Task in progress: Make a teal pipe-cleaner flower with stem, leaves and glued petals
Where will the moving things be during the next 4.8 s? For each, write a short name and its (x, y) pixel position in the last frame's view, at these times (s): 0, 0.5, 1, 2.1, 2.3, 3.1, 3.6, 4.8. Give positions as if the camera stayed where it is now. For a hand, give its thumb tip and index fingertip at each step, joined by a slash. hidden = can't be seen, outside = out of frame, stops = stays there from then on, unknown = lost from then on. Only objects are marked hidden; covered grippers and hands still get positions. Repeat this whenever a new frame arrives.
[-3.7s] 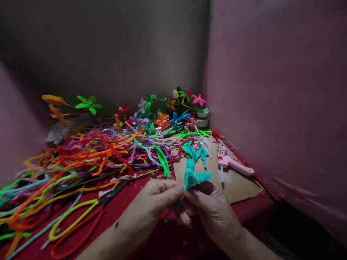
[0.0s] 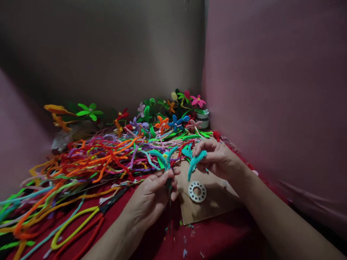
teal pipe-cleaner flower with stem: (165, 160) (178, 168) (171, 164) (163, 163) (164, 164) (165, 164) stops
teal pipe-cleaner petal: (196, 162) (196, 182) (186, 166) (182, 162) (182, 163) (185, 166) stops
pink hot glue gun: (235, 166) (235, 166) (227, 162) hidden hidden (209, 211) (212, 210) (213, 215)
left hand: (172, 174)/(175, 175) (180, 184)/(184, 190) (181, 180)/(181, 182) (174, 174)/(176, 178) (174, 173)/(177, 178) (177, 175)/(180, 181) stops
right hand: (198, 157)/(197, 154) (200, 174)/(202, 174) (230, 166)/(224, 153) unknown

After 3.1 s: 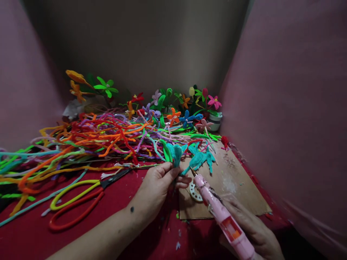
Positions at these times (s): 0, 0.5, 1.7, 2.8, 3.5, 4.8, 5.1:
teal pipe-cleaner flower with stem: (176, 155) (177, 154) (178, 155) (178, 156) (174, 154) (184, 161) (186, 161)
teal pipe-cleaner petal: (196, 161) (196, 161) (197, 161) (197, 163) (187, 155) (212, 165) (207, 163)
pink hot glue gun: (220, 211) (220, 211) (218, 215) (217, 219) (237, 180) (242, 174) (242, 174)
left hand: (187, 168)/(188, 175) (188, 168)/(188, 175) (187, 169)/(188, 173) (187, 169)/(188, 175) (183, 168)/(182, 169) (190, 176)/(195, 182) (191, 178)/(197, 179)
right hand: (225, 235)/(221, 195) (224, 234)/(220, 197) (222, 238)/(218, 200) (226, 241)/(216, 202) (245, 192)/(239, 175) (200, 177)/(198, 178) (196, 176)/(195, 177)

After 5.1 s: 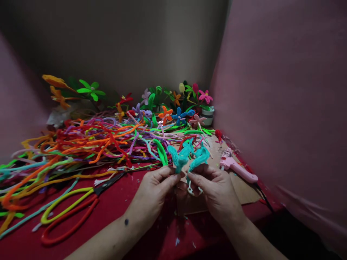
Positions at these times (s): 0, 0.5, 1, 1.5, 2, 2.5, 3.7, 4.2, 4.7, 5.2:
teal pipe-cleaner flower with stem: (178, 159) (179, 161) (181, 162) (185, 166) (190, 173) (191, 172) (190, 173) (191, 168) (188, 172) (186, 172)
teal pipe-cleaner petal: (199, 159) (195, 160) (195, 161) (199, 165) (205, 175) (205, 168) (203, 181) (208, 171) (205, 179) (199, 182)
left hand: (184, 175)/(190, 175) (183, 177)/(190, 175) (184, 179)/(192, 178) (185, 186)/(188, 194) (189, 192)/(193, 194) (191, 188)/(197, 203) (189, 184)/(191, 204) (183, 183)/(185, 170) (187, 187)/(188, 172) (181, 185)/(184, 185)
right hand: (188, 173)/(188, 174) (185, 174)/(185, 175) (184, 176)/(187, 179) (183, 183)/(184, 178) (188, 190)/(187, 187) (190, 186)/(191, 193) (187, 185)/(187, 206) (186, 183)/(180, 178) (187, 186)/(177, 187) (186, 186)/(180, 194)

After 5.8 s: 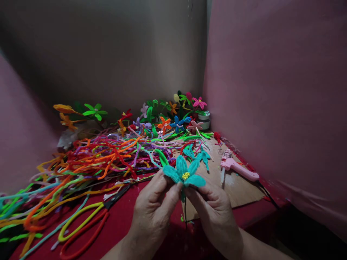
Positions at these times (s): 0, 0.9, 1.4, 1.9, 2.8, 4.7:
teal pipe-cleaner flower with stem: (184, 176) (185, 172) (182, 170) (187, 174) (185, 174) (165, 159)
teal pipe-cleaner petal: (196, 181) (199, 174) (192, 174) (202, 177) (201, 179) hidden
left hand: (182, 186)/(188, 176) (185, 185)/(186, 175) (182, 180)/(184, 172) (182, 185)/(183, 181) (183, 184)/(181, 183) (167, 167)/(163, 179)
right hand: (187, 190)/(179, 196) (184, 187)/(179, 199) (185, 186)/(178, 186) (186, 183)/(182, 179) (180, 191)/(181, 184) (206, 154)/(204, 154)

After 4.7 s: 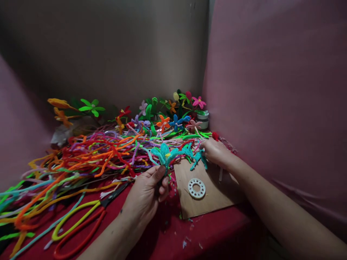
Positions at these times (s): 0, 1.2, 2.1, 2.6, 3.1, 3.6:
teal pipe-cleaner petal: (197, 157) (197, 158) (189, 159) (184, 170) (185, 169) (182, 162)
pink hot glue gun: (236, 166) (236, 166) (236, 166) (236, 166) (236, 166) (227, 162)
left hand: (167, 165)/(162, 177) (166, 165)/(162, 177) (169, 168)/(171, 171) (172, 171)/(176, 177) (173, 172)/(170, 177) (165, 167)/(168, 172)
right hand: (205, 153)/(203, 153) (197, 150)/(197, 152) (184, 168)/(192, 166) (186, 163)/(185, 169) (190, 164)/(185, 174) (233, 166)/(230, 158)

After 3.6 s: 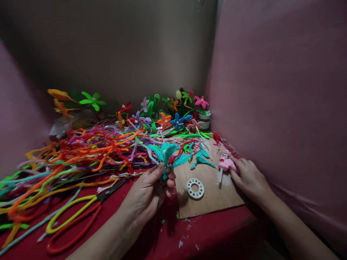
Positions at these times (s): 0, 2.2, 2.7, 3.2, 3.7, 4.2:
pink hot glue gun: (227, 163) hidden hidden hidden (216, 198) (210, 201)

